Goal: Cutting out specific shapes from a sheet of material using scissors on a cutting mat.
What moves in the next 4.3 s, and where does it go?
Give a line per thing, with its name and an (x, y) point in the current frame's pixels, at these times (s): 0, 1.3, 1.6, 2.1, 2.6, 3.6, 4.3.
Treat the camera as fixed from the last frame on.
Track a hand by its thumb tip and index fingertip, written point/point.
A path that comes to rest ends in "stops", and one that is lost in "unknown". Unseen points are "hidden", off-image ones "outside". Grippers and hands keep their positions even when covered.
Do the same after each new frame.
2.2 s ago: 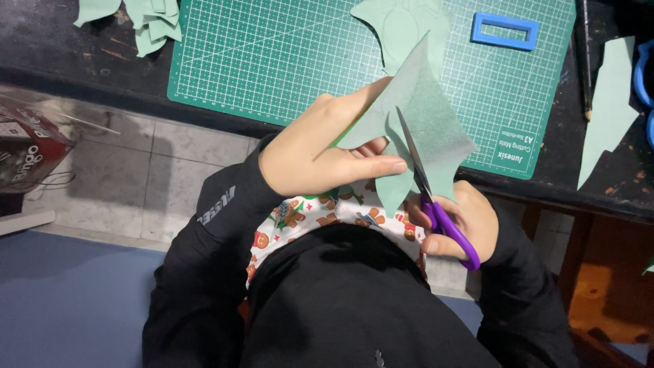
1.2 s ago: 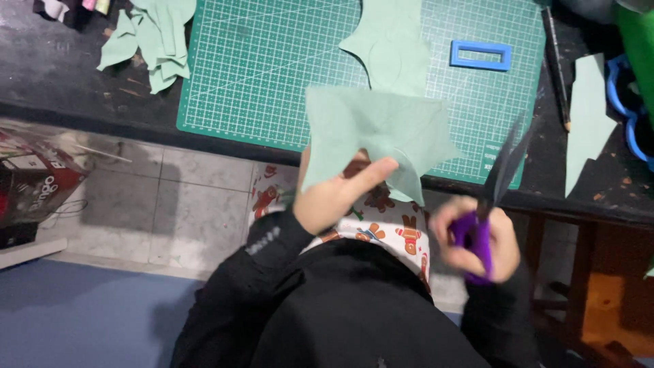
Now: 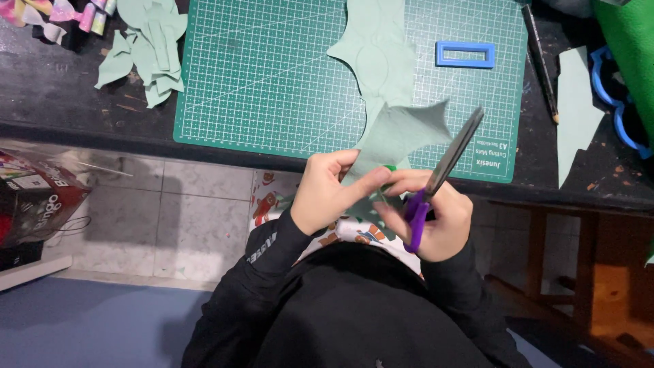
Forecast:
purple-handled scissors: (431, 187) (430, 183) (429, 183) (425, 190) (423, 196) (419, 202) (420, 197)
pale green fabric piece with leaf-shaped lobes: (388, 158) (409, 176) (407, 176) (403, 180) (394, 190) (386, 199) (381, 201)
left hand: (381, 172)/(363, 184) (411, 177)/(377, 191) (410, 179)/(370, 192) (402, 180)/(365, 192) (403, 186)/(362, 194) (403, 184)/(360, 193) (402, 173)/(373, 189)
right hand: (381, 202)/(395, 189) (376, 254)/(370, 218) (378, 243)/(371, 225) (376, 246)/(373, 229) (388, 240)/(379, 222) (405, 254)/(392, 226) (414, 248)/(408, 239)

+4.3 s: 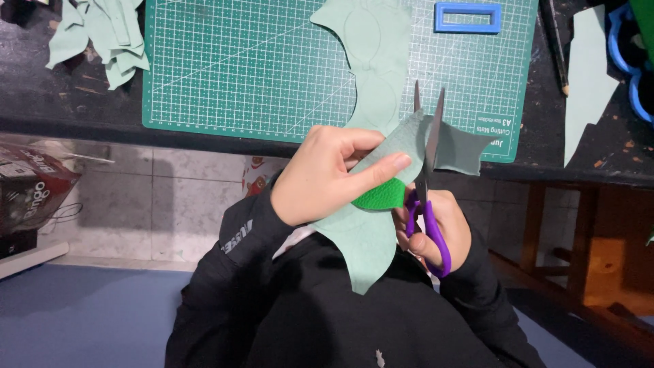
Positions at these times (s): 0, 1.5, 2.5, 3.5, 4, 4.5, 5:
purple-handled scissors: (424, 184) (435, 181) (441, 172) (481, 152) (529, 114) (500, 108) (437, 147)
pale green fabric piece with leaf-shaped lobes: (380, 191) (374, 203) (390, 194) (388, 146) (398, 171) (358, 101) (368, 99)
star-shaped pale green fabric scrap: hidden hidden hidden (469, 125) (480, 103) stops
left hand: (404, 161)/(372, 177) (417, 149)/(406, 156) (433, 138)/(420, 148) (451, 117)/(429, 116) (443, 141)/(429, 138) (247, 160)/(346, 133) (368, 170)/(361, 127)
right hand: (415, 244)/(410, 228) (442, 238)/(422, 218) (420, 215)/(421, 209) (475, 200)/(484, 194) (482, 144)/(485, 135) (436, 146)/(438, 150) (389, 175)/(396, 177)

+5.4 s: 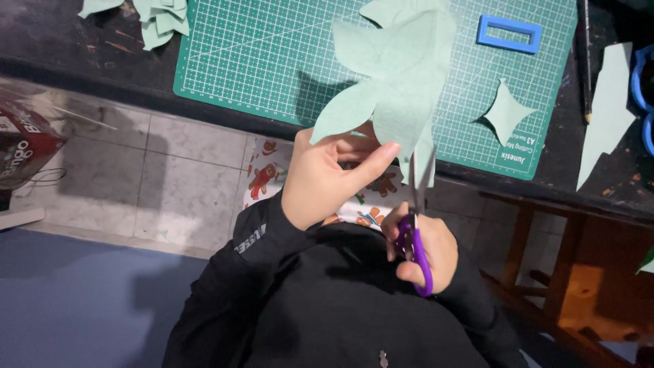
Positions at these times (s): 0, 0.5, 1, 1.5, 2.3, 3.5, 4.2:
purple-handled scissors: (416, 204) (412, 190) (413, 190) (414, 187) (418, 188) (422, 186) (418, 188)
pale green fabric piece with leaf-shaped lobes: (393, 82) (399, 88) (401, 91) (401, 85) (409, 98) stops
left hand: (392, 153)/(391, 144) (399, 159)/(394, 149) (401, 162)/(395, 146) (405, 156)/(398, 144) (414, 163)/(403, 125) (406, 165)/(386, 102) (403, 163)/(387, 99)
right hand: (402, 277)/(397, 241) (392, 255)/(390, 221) (390, 251)/(392, 222) (388, 245)/(395, 224) (396, 247)/(390, 221) (403, 253)/(396, 220) (402, 250)/(405, 233)

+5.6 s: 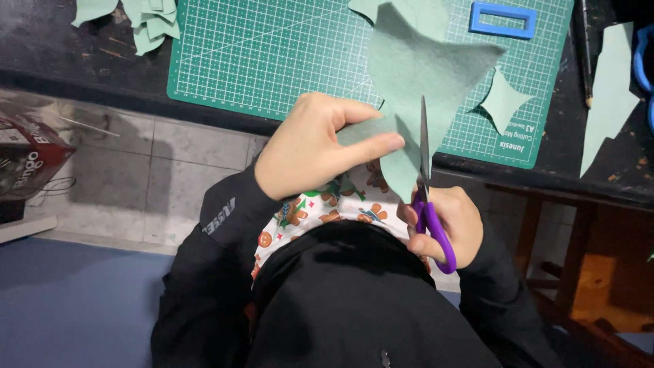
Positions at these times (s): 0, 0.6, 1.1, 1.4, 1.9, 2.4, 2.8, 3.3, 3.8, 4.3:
purple-handled scissors: (424, 184) (427, 184) (427, 184) (428, 184) (425, 184) (425, 184) (426, 181) (428, 171) (433, 163) (430, 160)
pale green fabric piece with leaf-shaped lobes: (414, 112) (417, 118) (421, 123) (421, 123) (425, 125) (426, 128) (429, 133) (431, 138) stops
left hand: (397, 143)/(392, 145) (401, 149)/(382, 153) (405, 159)/(395, 159) (403, 160)/(393, 154) (404, 146)/(401, 141) (408, 153)/(401, 147) (410, 154)/(405, 148) (415, 135)/(405, 133) (420, 145)/(421, 135) (427, 130)/(426, 115)
right hand: (407, 243)/(419, 224) (423, 246)/(428, 227) (430, 253)/(424, 225) (427, 251)/(427, 228) (417, 250)/(425, 226) (413, 244)/(417, 221) (400, 241)/(397, 209) (386, 218)/(389, 199) (387, 214)/(396, 204) (391, 208)/(390, 189)

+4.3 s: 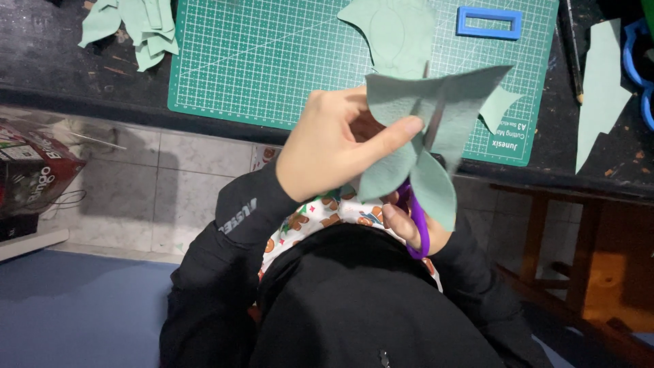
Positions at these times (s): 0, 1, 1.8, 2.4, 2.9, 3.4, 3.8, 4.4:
purple-handled scissors: (423, 159) (438, 156) (439, 158) (436, 161) (429, 164) (418, 174) (420, 180) (427, 177)
pale green fabric piece with leaf-shaped lobes: (421, 138) (436, 146) (437, 146) (430, 156) (417, 155) (405, 166) (400, 171) (398, 176)
left hand: (414, 129)/(414, 115) (426, 148)/(418, 139) (432, 134)/(419, 132) (426, 140)/(415, 150) (416, 137)/(411, 144) (407, 147)/(406, 140) (403, 153)/(404, 148) (406, 158)/(403, 163)
right hand: (387, 208)/(386, 189) (388, 207)/(380, 156) (390, 210)/(387, 191) (389, 211)/(385, 191) (387, 208)/(393, 199) (385, 215)/(388, 197) (391, 221)/(389, 210) (396, 204)/(391, 195)

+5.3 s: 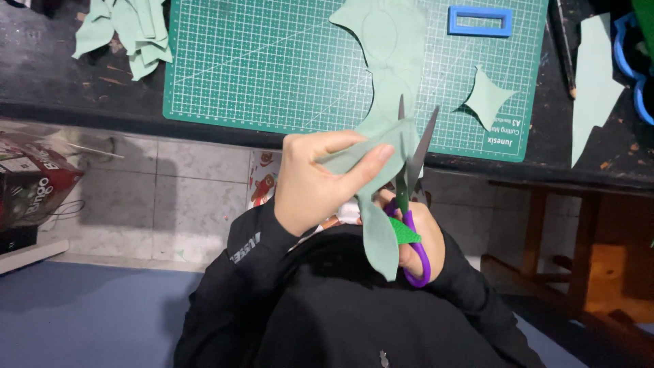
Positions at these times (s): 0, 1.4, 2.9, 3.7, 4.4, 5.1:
purple-handled scissors: (406, 189) (413, 188) (384, 151) (330, 151) (413, 144) (353, 207)
pale green fabric piece with leaf-shaped lobes: (373, 184) (367, 190) (292, 130) (255, 216) (295, 194) (276, 196)
narrow pointed pale green fabric scrap: hidden hidden (333, 112) (302, 140) (244, 164) (188, 187)
left hand: (385, 149)/(378, 145) (388, 173)/(387, 168) (301, 112)/(306, 115) (268, 219)/(262, 192) (303, 227)/(331, 172) (319, 189)/(330, 174)
right hand: (362, 237)/(366, 214) (412, 254)/(397, 237) (362, 188)/(362, 192) (321, 175)/(333, 104) (359, 183)/(386, 174) (344, 263)/(348, 239)

